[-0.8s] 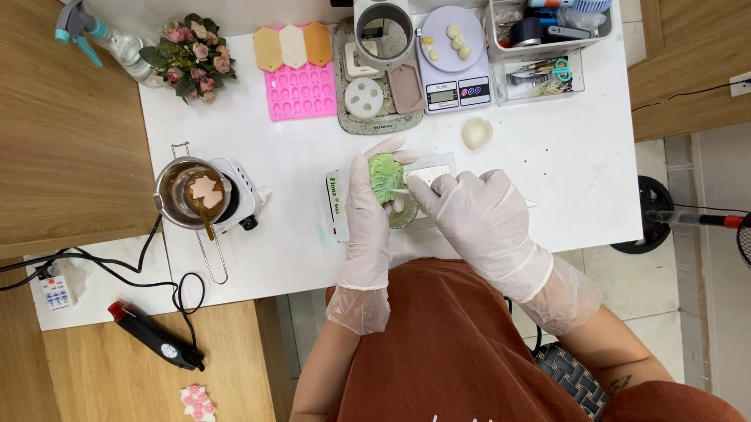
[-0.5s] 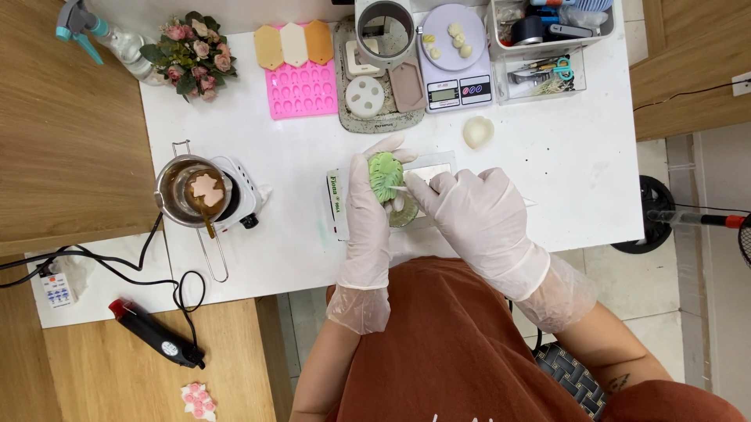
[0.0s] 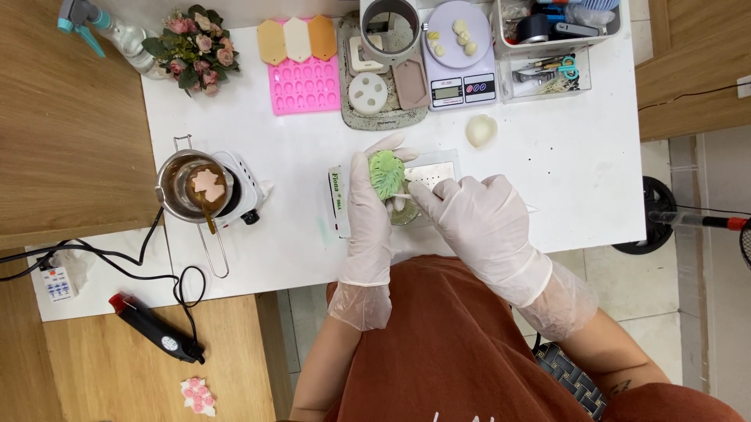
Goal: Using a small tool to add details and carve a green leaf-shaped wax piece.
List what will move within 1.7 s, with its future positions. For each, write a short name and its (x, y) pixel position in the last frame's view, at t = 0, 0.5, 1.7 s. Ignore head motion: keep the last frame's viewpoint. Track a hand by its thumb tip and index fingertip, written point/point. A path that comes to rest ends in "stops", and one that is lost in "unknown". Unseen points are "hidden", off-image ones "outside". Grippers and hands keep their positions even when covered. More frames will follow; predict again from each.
right hand: (449, 198)/(416, 175) (442, 188)/(415, 165) (429, 197)/(417, 177)

